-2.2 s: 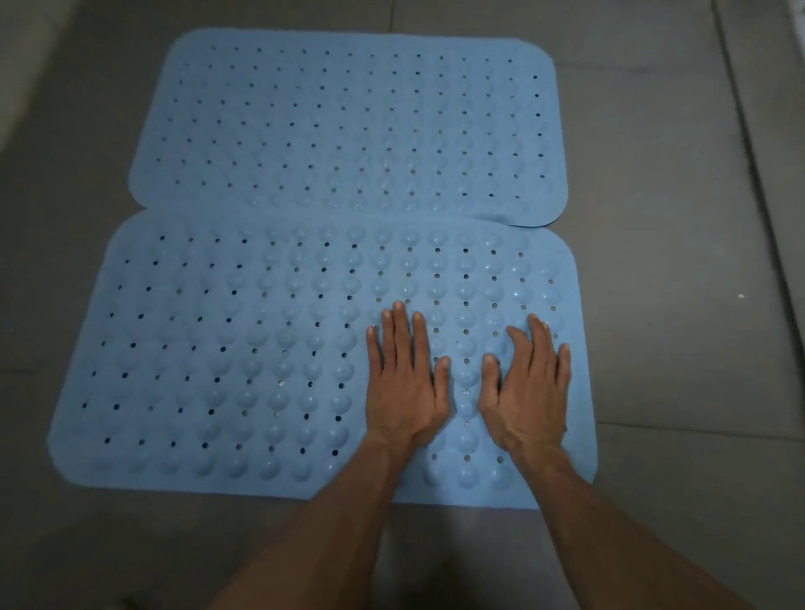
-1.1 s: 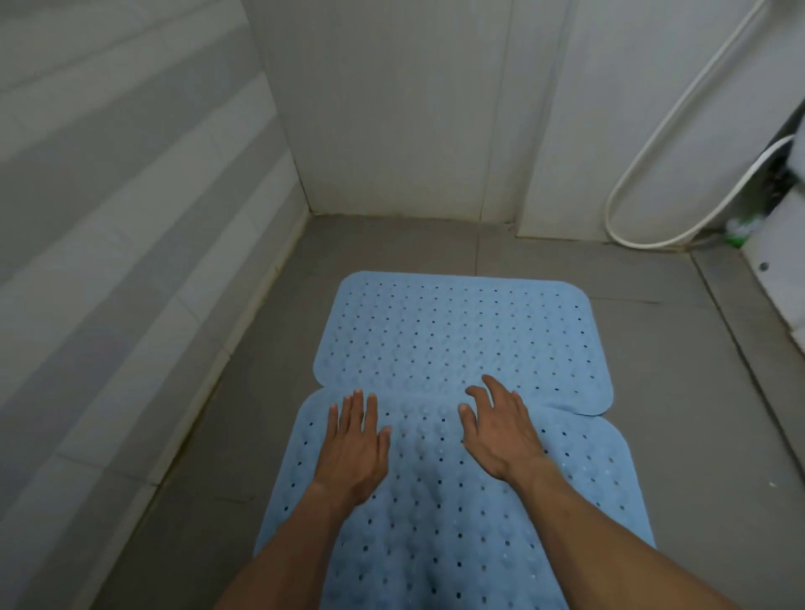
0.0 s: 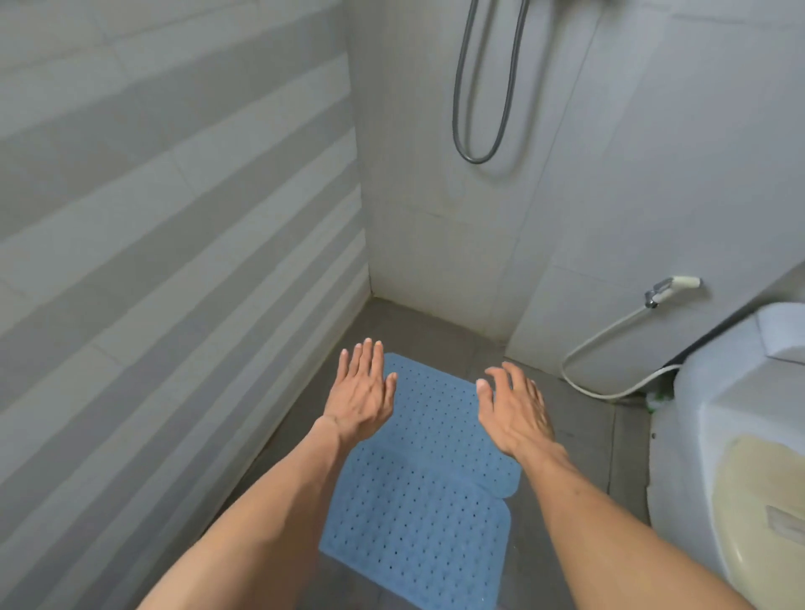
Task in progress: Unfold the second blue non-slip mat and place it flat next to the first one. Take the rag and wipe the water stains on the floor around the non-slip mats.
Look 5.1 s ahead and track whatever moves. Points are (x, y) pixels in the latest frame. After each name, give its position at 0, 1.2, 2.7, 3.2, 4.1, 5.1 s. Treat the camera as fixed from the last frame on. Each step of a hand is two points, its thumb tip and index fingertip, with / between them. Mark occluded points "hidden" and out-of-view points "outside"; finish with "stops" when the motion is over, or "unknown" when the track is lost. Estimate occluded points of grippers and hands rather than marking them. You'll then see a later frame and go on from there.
brown cloth rag: hidden hidden hidden outside (378, 410) (417, 472)
right hand: (484, 384)/(491, 372) outside unknown

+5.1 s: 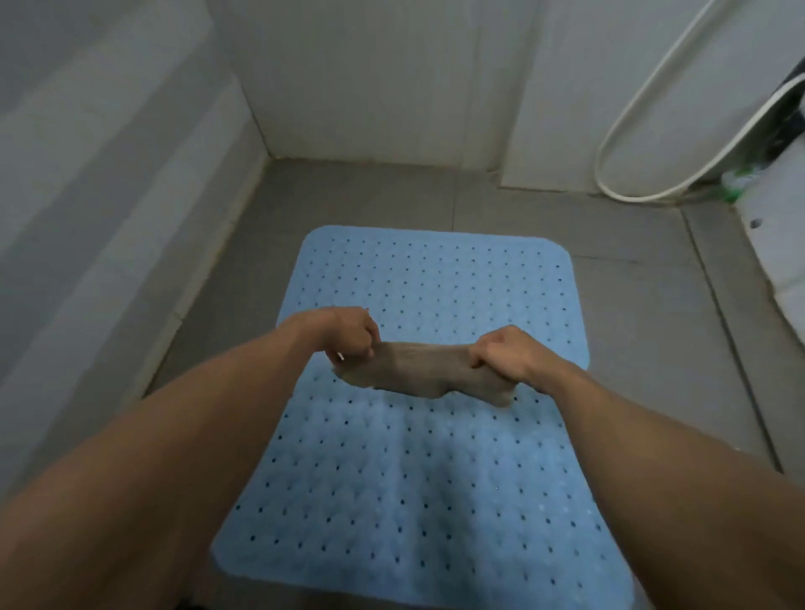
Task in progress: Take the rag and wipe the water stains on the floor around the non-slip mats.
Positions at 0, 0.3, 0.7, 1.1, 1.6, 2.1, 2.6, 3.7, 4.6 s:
brown cloth rag: (425, 370) (310, 398) (183, 507) (215, 452) (217, 440) (249, 351) (266, 306) (289, 250) (403, 211)
left hand: (368, 353)/(378, 355) (251, 375)/(257, 379) (105, 497)/(123, 495) (187, 430)/(159, 418) (223, 408)/(181, 408) (261, 326)/(226, 320) (281, 283)/(254, 271) (304, 227)/(288, 213) (428, 206)/(419, 188)
right hand: (472, 360)/(484, 367) (355, 373)/(356, 381) (234, 457)/(233, 466) (258, 411)/(260, 393) (284, 406)/(293, 376) (286, 407)/(296, 376) (316, 323)/(328, 296) (345, 290)/(363, 268) (350, 284)/(363, 271)

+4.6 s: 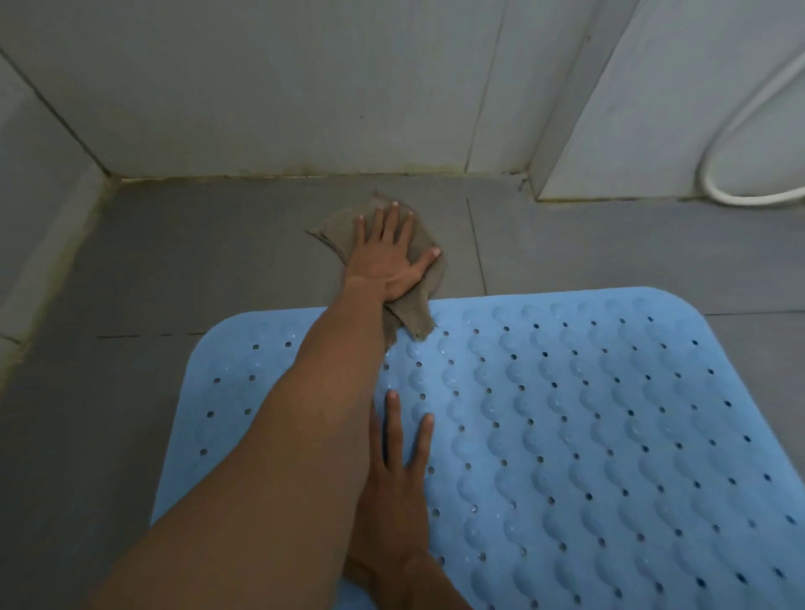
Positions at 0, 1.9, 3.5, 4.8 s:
brown cloth rag: (387, 262) (603, 257) outside outside
left hand: (434, 250)/(407, 215) (656, 248)/(608, 212) (764, 335)/(725, 291) (773, 446)/(715, 390)
right hand: (309, 468)/(333, 411) (611, 392)/(619, 353) (663, 458)/(683, 410) outside

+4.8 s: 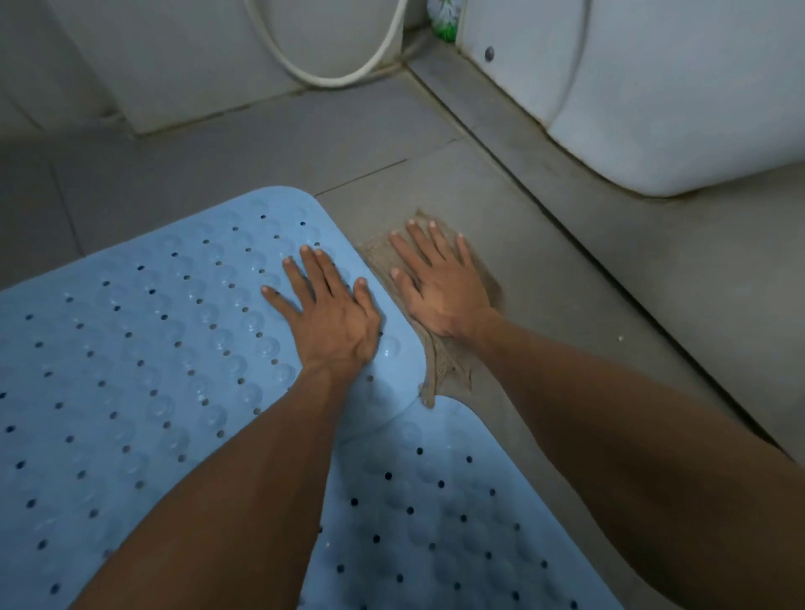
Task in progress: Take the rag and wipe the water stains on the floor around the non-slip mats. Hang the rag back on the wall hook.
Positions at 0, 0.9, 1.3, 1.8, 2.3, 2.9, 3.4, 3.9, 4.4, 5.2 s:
brown cloth rag: (434, 296) (576, 452) outside outside outside outside outside outside outside outside
left hand: (358, 283)/(315, 257) (420, 369)/(368, 333) (423, 373)/(370, 334) (550, 524)/(516, 447) (586, 599)/(563, 514) outside/(570, 562) outside outside outside outside
right hand: (400, 270)/(398, 233) (545, 430)/(551, 380) (662, 600)/(671, 534) (672, 606)/(678, 534) outside/(697, 589) outside outside outside outside outside

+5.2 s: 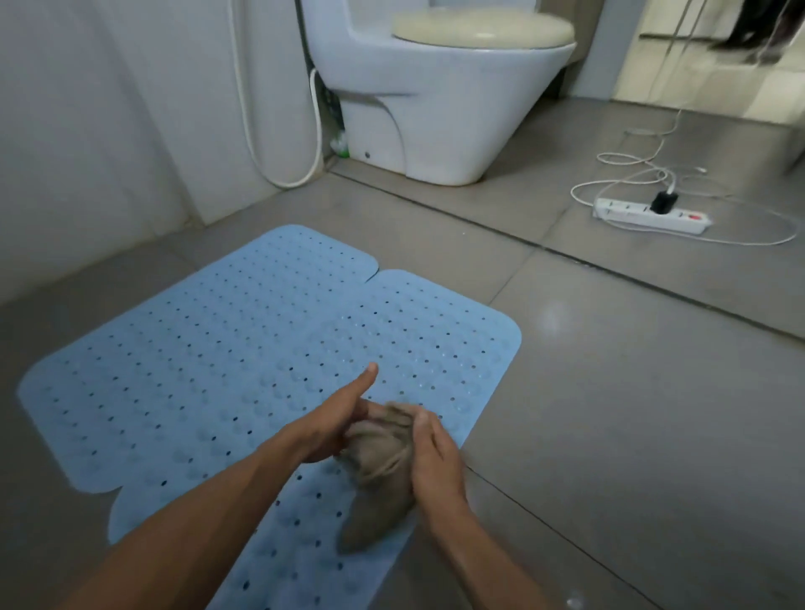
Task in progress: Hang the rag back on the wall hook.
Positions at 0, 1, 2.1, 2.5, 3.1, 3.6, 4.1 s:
brown cloth rag: (380, 472) outside outside outside hidden hidden hidden
left hand: (385, 369)/(407, 433) outside outside unknown
right hand: (418, 413)/(391, 411) outside outside outside unknown

